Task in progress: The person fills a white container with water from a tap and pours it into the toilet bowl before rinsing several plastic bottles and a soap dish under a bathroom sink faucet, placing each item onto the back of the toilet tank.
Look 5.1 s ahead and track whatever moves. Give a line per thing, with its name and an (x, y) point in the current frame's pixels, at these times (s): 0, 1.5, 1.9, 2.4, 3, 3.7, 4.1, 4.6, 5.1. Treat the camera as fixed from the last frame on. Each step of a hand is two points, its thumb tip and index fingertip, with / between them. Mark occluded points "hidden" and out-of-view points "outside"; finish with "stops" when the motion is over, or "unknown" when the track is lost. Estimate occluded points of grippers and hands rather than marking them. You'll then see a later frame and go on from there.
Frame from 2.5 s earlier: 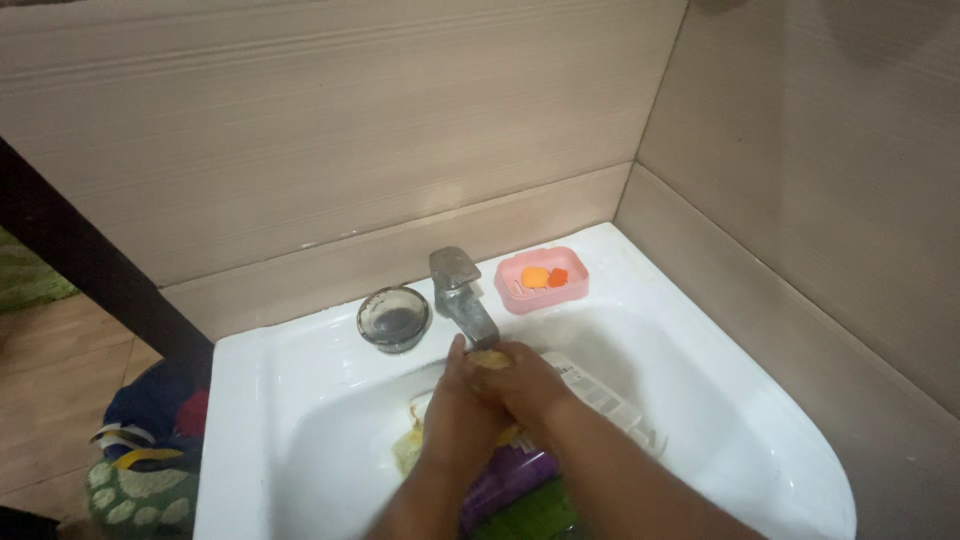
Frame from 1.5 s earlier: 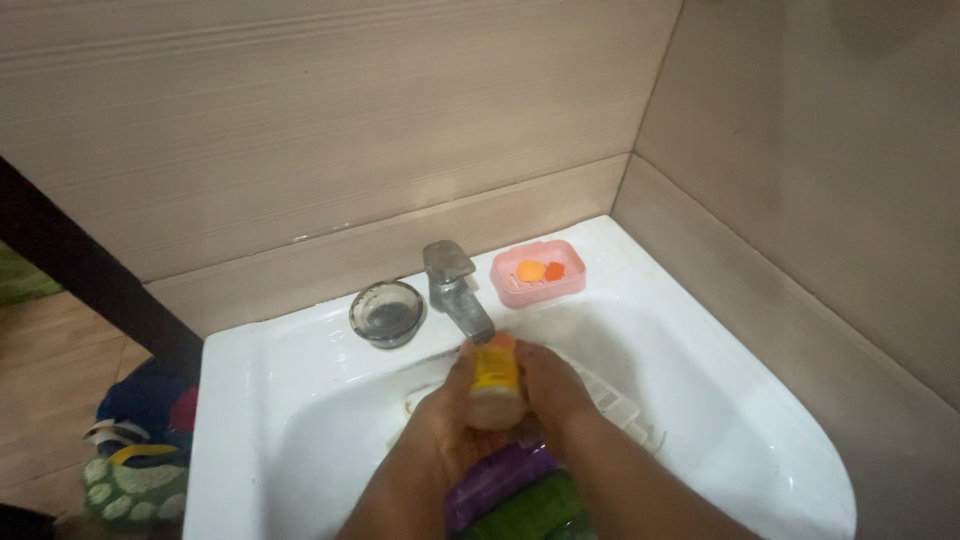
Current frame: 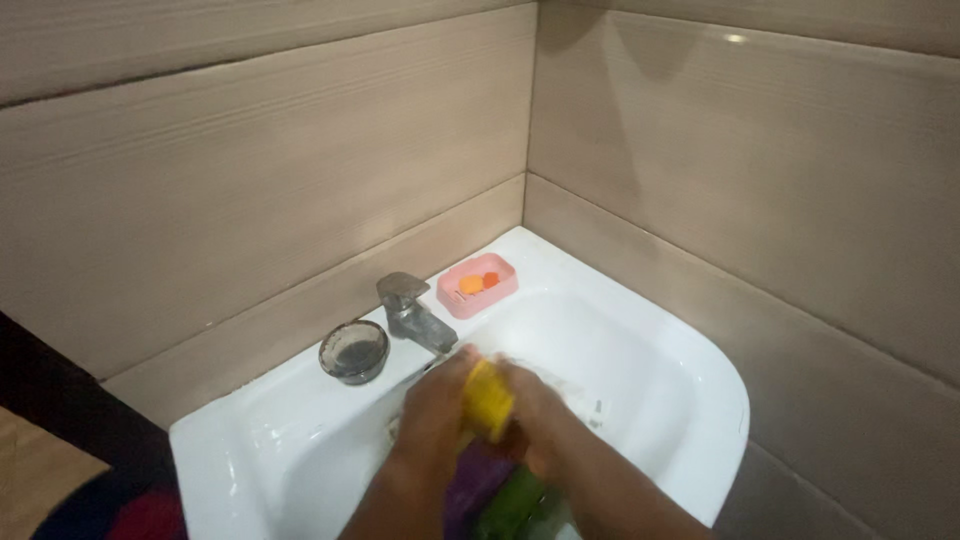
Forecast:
yellow jar with orange lid: (486, 397) (578, 485) outside outside outside outside hidden hidden hidden
left hand: (457, 355)/(473, 362) (510, 377)/(519, 403) (858, 475)/(844, 491) outside outside (888, 521)/(885, 531) (496, 377)/(498, 397) (448, 369)/(443, 373) (445, 377)/(452, 383)
right hand: (492, 361)/(477, 371) (575, 428)/(587, 412) outside/(944, 489) outside outside outside (608, 424)/(614, 400) (472, 367)/(459, 370) (485, 370)/(476, 381)

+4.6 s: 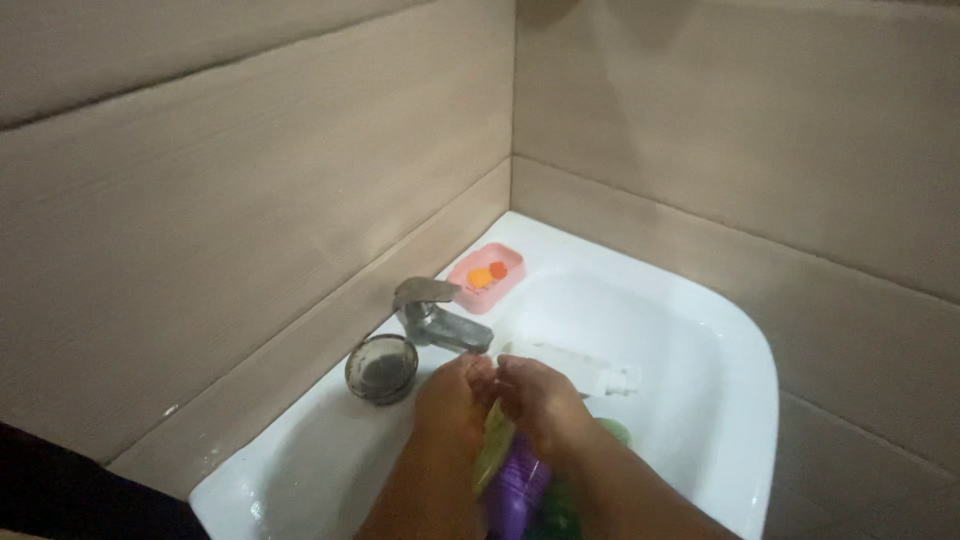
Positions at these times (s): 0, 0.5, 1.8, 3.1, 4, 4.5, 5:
white Dove bottle: hidden hidden (529, 358) (477, 433) (571, 369) (575, 351) (528, 329)
left hand: (489, 370)/(480, 375) (483, 379)/(488, 383) (502, 369)/(505, 368) (411, 366)/(426, 365) (502, 350)/(515, 367) (574, 305)/(542, 281) (564, 349)/(535, 329)
right hand: (511, 362)/(499, 368) (513, 364)/(503, 377) (555, 326)/(568, 340) (500, 339)/(484, 355) (573, 282)/(553, 308) (563, 274)/(541, 279) (600, 348)/(606, 369)

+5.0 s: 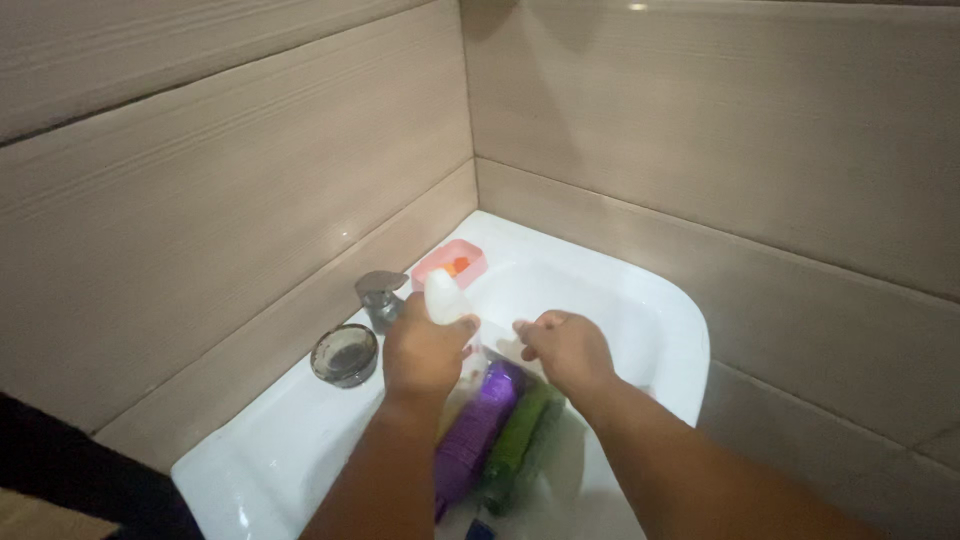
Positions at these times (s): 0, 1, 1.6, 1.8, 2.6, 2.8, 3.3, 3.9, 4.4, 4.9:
white Dove bottle: (447, 312) (488, 326) (887, 325) outside outside outside outside outside outside hidden
left hand: (478, 329)/(459, 313) (509, 316)/(486, 306) outside outside outside outside outside outside (744, 316)/(735, 315) (443, 349)/(450, 364)
right hand: (525, 331)/(536, 351) (565, 376)/(592, 337) (938, 405)/outside outside outside outside outside outside (856, 380)/(848, 365) (499, 372)/(496, 364)

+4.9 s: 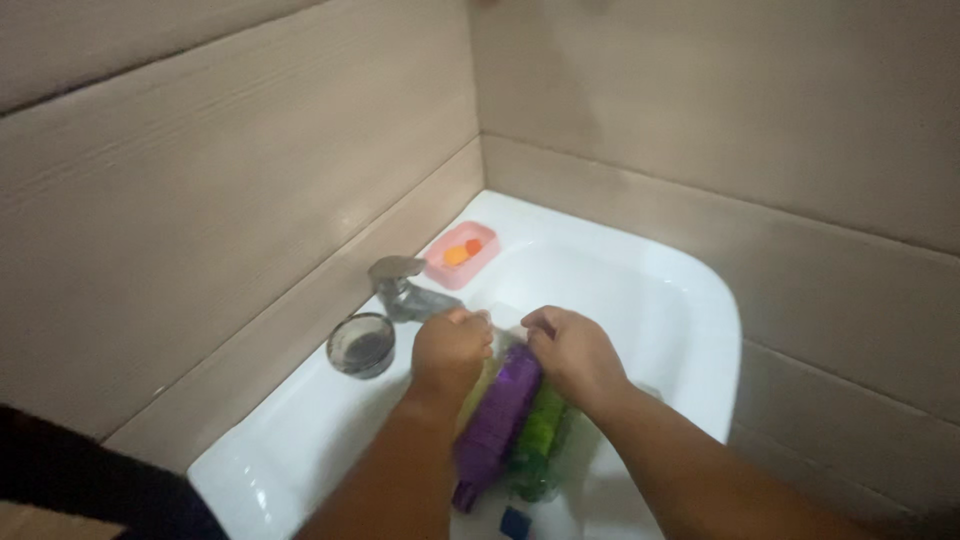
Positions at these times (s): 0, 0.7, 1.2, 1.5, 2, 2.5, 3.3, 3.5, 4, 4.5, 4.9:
white pump bottle: (581, 331) (581, 331) (518, 302) (510, 347) (497, 360) (490, 356) (483, 363) (486, 363) (562, 359) (557, 370) (522, 364)
left hand: (483, 318)/(490, 332) (461, 316)/(472, 318) (464, 321)/(474, 320) (465, 332)/(470, 328) (449, 346)/(441, 326) (446, 339)/(450, 336) (435, 354)/(437, 351) (446, 351)/(457, 346) (438, 310)/(449, 303) (544, 311)/(547, 323) (516, 305)/(505, 301)
right hand: (539, 339)/(534, 331) (489, 319)/(480, 315) (539, 319)/(541, 287) (503, 327)/(499, 332) (505, 349)/(507, 361) (483, 333)/(485, 325) (503, 325)/(503, 338) (514, 318)/(509, 328) (553, 312)/(521, 327) (551, 312)/(512, 337) (543, 297)/(499, 319)

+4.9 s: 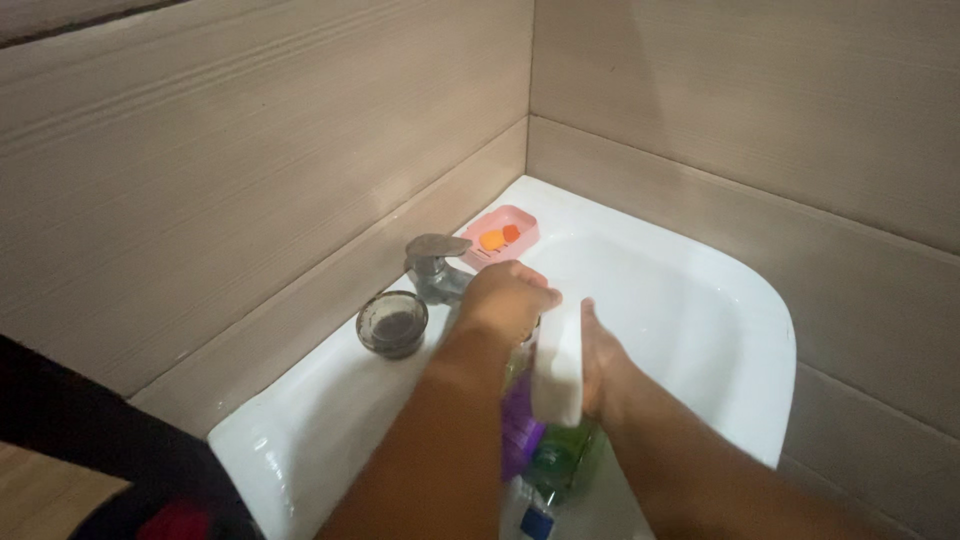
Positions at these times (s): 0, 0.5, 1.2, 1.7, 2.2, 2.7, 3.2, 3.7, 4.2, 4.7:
white pump bottle: (558, 360) (546, 335) outside outside outside outside outside outside hidden hidden
left hand: (557, 298)/(544, 292) (556, 338)/(532, 322) outside outside outside outside outside outside (605, 318)/(604, 319) (472, 343)/(475, 353)
right hand: (582, 291)/(532, 310) (602, 281)/(579, 293) outside outside outside outside outside outside (755, 319)/(733, 333) (530, 341)/(526, 349)

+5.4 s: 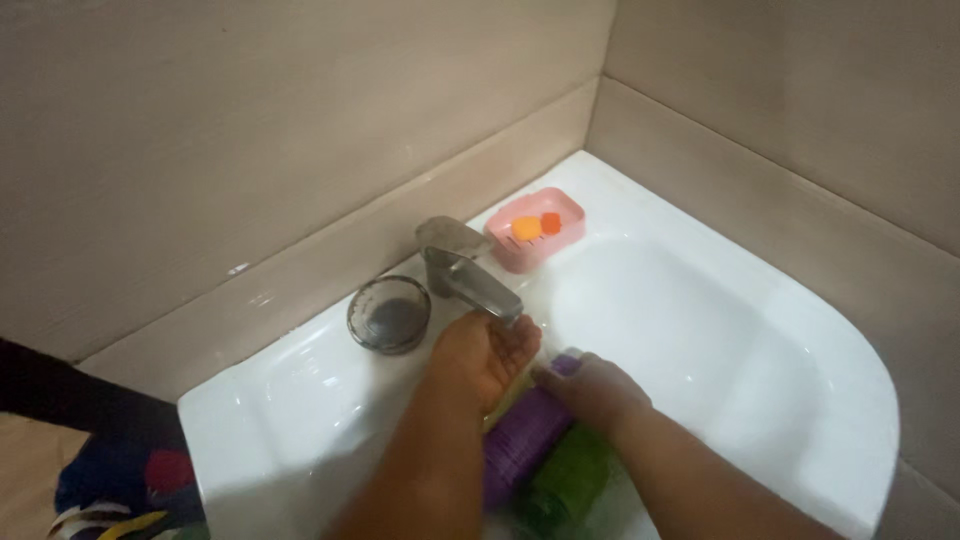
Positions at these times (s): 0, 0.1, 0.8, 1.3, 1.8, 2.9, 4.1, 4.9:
purple bottle: (522, 434) (524, 431) (535, 430) (506, 423) (518, 364) (628, 330) (714, 334) outside
left hand: (493, 307)/(509, 309) (493, 310)/(514, 314) (499, 318)/(513, 319) (480, 339)/(484, 337) (524, 384)/(500, 372) (524, 325)/(534, 334) (885, 411)/(788, 304) unknown
right hand: (541, 375)/(563, 375) (540, 375)/(567, 372) (553, 361)/(546, 362) (509, 335)/(496, 338) (584, 288)/(546, 300) (654, 303)/(632, 310) (784, 408)/(728, 425) outside

